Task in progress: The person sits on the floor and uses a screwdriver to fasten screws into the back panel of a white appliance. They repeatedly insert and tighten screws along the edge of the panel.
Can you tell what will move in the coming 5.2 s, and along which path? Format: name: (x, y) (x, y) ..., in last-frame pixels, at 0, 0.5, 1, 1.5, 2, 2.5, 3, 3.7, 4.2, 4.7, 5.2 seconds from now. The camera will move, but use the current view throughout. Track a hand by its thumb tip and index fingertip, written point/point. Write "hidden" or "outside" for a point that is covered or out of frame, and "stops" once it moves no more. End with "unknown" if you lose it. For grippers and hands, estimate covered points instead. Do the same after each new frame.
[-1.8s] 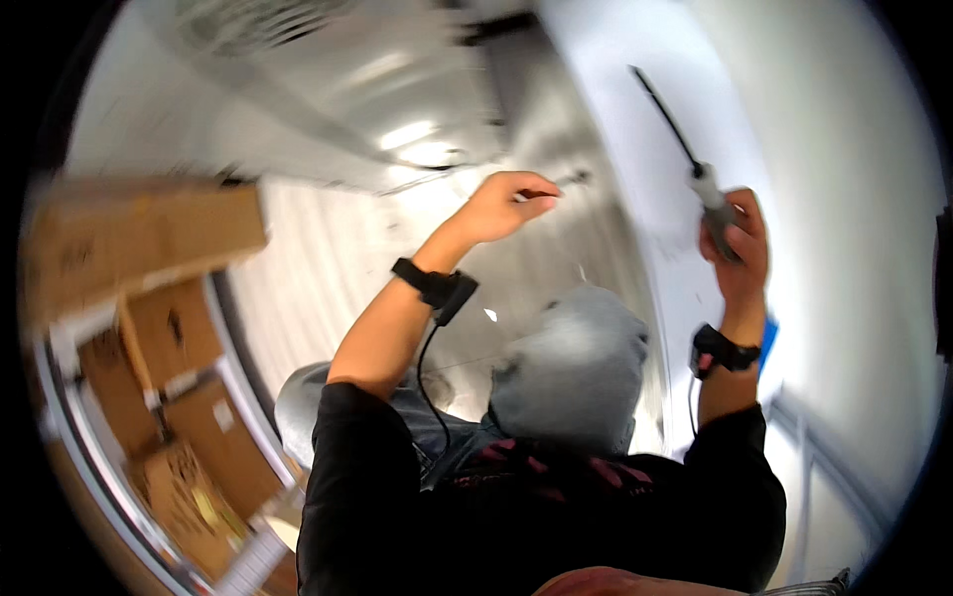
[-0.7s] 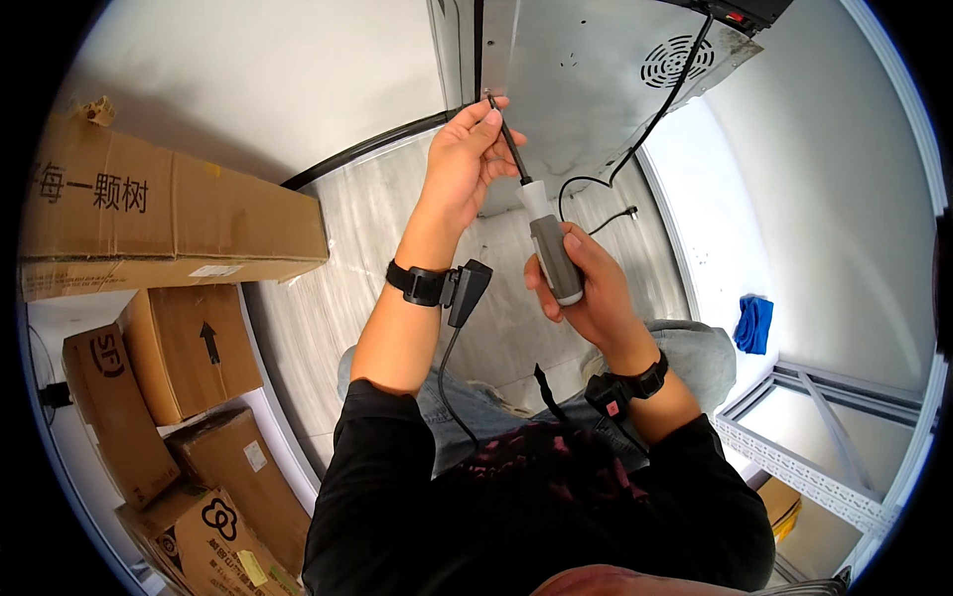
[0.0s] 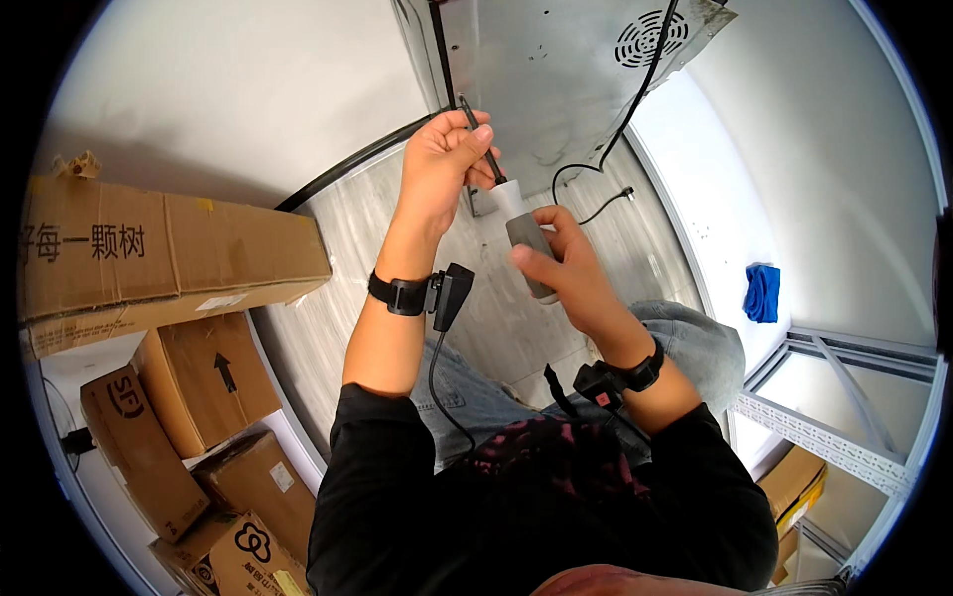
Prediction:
screwdriver with grey and white handle: (509, 200) (508, 202) (509, 202) (514, 199) (521, 199) (525, 211) (525, 208) (650, 211) (774, 195) (728, 229) (731, 200)
left hand: (486, 126)/(488, 120) (486, 126)/(490, 129) (485, 125)/(492, 122) (482, 123)/(490, 120) (486, 122)/(485, 110) (473, 120)/(483, 112) (453, 98)/(477, 109) (532, 165)/(544, 182) (668, 208)/(668, 213) (683, 216)/(684, 212) (668, 210)/(669, 204)
right hand: (520, 247)/(522, 226) (530, 263)/(515, 227) (541, 253)/(514, 233) (547, 242)/(519, 225) (527, 258)/(527, 219) (546, 245)/(535, 224) (550, 241)/(537, 222) (671, 248)/(658, 221) (777, 216)/(769, 207) (728, 242)/(723, 236) (736, 214)/(727, 207)

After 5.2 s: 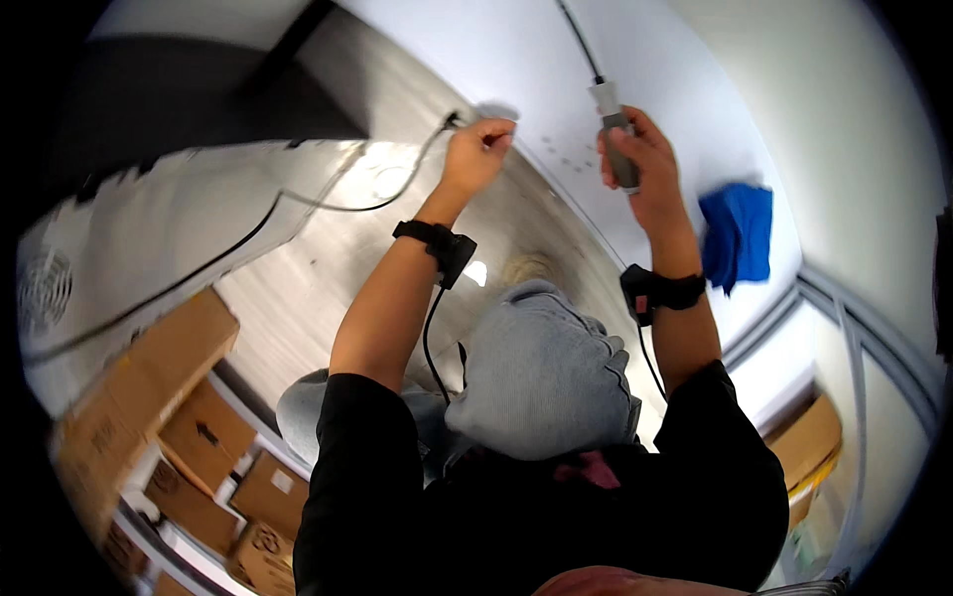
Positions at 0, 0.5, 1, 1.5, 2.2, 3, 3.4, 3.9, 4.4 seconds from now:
screwdriver with grey and white handle: (606, 100) (239, 111) (261, 235) (278, 228) (281, 211) (279, 210) (271, 226) (278, 223) (280, 223)
small silver screw: hidden hidden (247, 174) (214, 140) (216, 134) (217, 131) (197, 150) stops
left hand: (510, 138)/(513, 126) (240, 171)/(259, 150) (232, 182)/(263, 157) (223, 159)/(240, 129) (229, 148)/(238, 121) (232, 145)/(239, 124) stops
right hand: (619, 132)/(606, 115) (283, 108)/(255, 138) (292, 262)/(284, 261) (295, 261)/(281, 259) (299, 241)/(280, 249) (271, 266)/(289, 234) (259, 293)/(277, 251) (266, 294)/(276, 246) (273, 288)/(281, 252)

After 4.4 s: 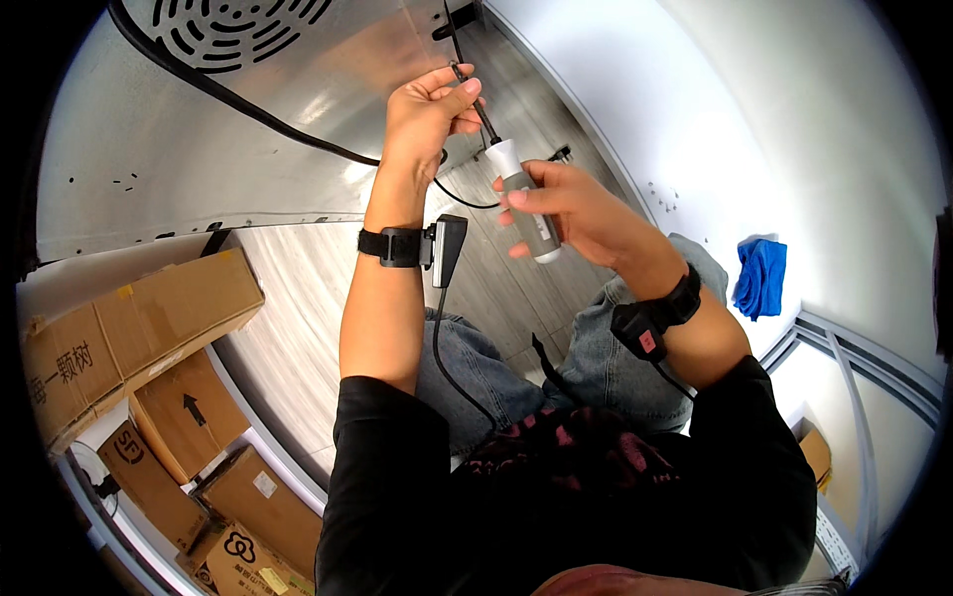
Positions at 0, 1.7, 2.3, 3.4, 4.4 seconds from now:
screwdriver with grey and white handle: (505, 159) (506, 166) (577, 130) (712, 205) (527, 179)
left hand: (473, 80)/(473, 71) (442, 74)/(469, 69) (459, 69)/(481, 66) (630, 193)/(632, 177) (478, 122)/(501, 125)
right hand: (513, 202)/(495, 184) (512, 230)/(504, 202) (614, 177)/(596, 142) (729, 226)/(720, 214) (549, 200)/(538, 200)

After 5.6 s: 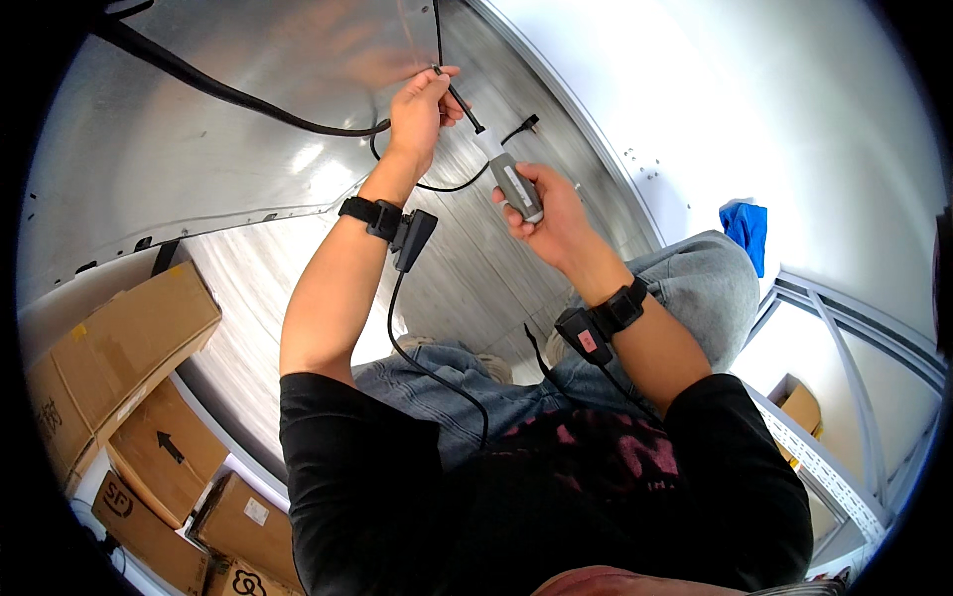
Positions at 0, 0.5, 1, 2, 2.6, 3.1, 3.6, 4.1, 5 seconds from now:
left hand: (441, 77)/(459, 72) (465, 77)/(458, 99) (465, 83)/(460, 101) (488, 102)/(474, 120) (493, 109)/(481, 126) (494, 104)/(485, 122) (492, 95)/(484, 119) (488, 89)/(488, 115) (485, 93)/(483, 118)
right hand: (524, 167)/(508, 176) (507, 171)/(510, 168) (503, 168)/(497, 170) (502, 166)/(498, 172) (502, 166)/(497, 173) (498, 170)/(500, 173) (494, 178)/(516, 157) (516, 164)/(519, 170) (515, 166)/(516, 175)

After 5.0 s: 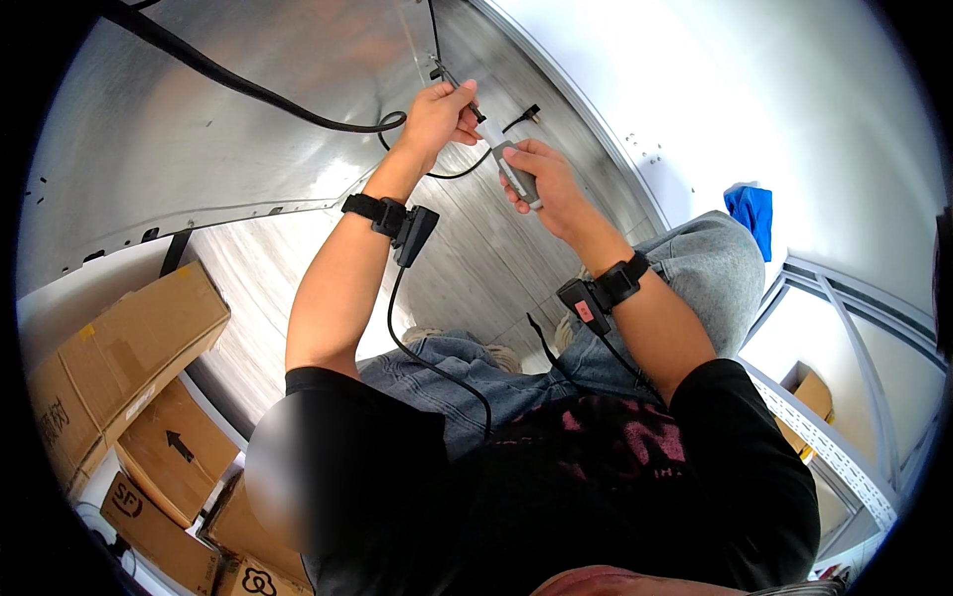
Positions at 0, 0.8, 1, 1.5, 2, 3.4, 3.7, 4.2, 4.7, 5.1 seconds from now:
screwdriver with grey and white handle: (491, 133) (492, 134) (495, 132) (492, 134) (501, 132) (494, 137) (494, 137) (494, 140) (592, 101) (712, 102)
left hand: (474, 80)/(474, 106) (475, 79)/(474, 105) (478, 76)/(478, 103) (477, 79)/(472, 103) (483, 84)/(477, 104) (482, 90)/(475, 104) (466, 78)/(465, 77) (428, 63)/(451, 59) (488, 45)/(503, 48) (580, 102)/(585, 105)
right hand: (507, 150)/(508, 159) (515, 145)/(509, 156) (497, 155)/(516, 141) (492, 162)/(498, 151) (502, 155)/(522, 123) (496, 159)/(510, 142) (491, 167)/(502, 149) (502, 159)/(501, 147) (617, 120)/(608, 105) (731, 116)/(712, 105)

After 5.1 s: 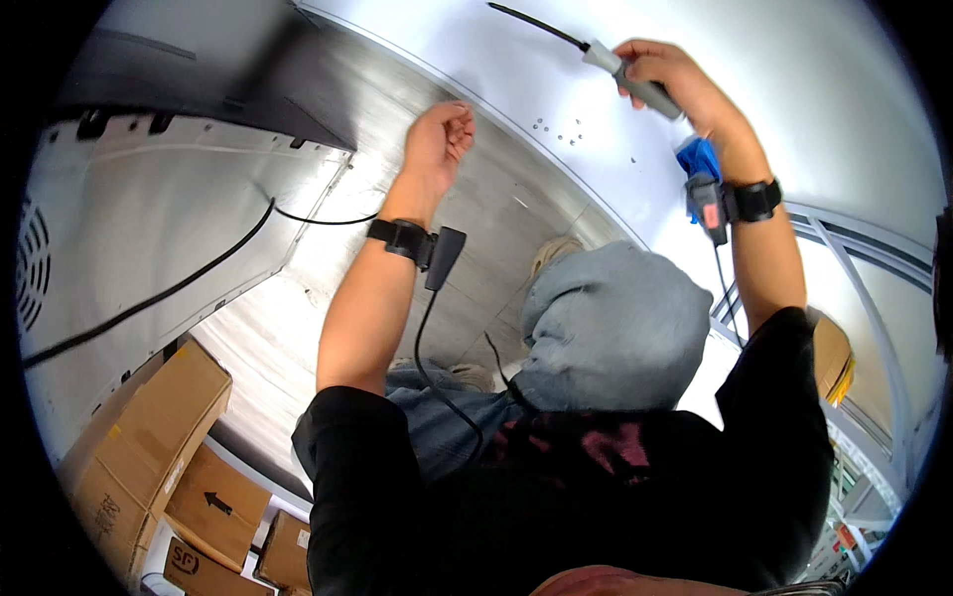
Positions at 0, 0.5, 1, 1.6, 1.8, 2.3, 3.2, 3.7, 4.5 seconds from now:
screwdriver with grey and white handle: (602, 57) (611, 122) (614, 122) (549, 30) (416, 60) (331, 312) (271, 327) stops
small silver screw: hidden hidden hidden hidden hidden (295, 287) (214, 290) stops
left hand: (458, 108)/(465, 108) (515, 120)/(526, 119) (523, 127)/(528, 118) (433, 156)/(435, 145) (374, 187)/(374, 178) (301, 298)/(316, 282) (221, 294)/(228, 281) stops
right hand: (630, 68)/(607, 60) (627, 133)/(610, 128) (629, 134)/(611, 128) (574, 48)/(553, 49) (449, 56)/(436, 81) (345, 315)/(350, 320) (286, 333)/(283, 339) stops

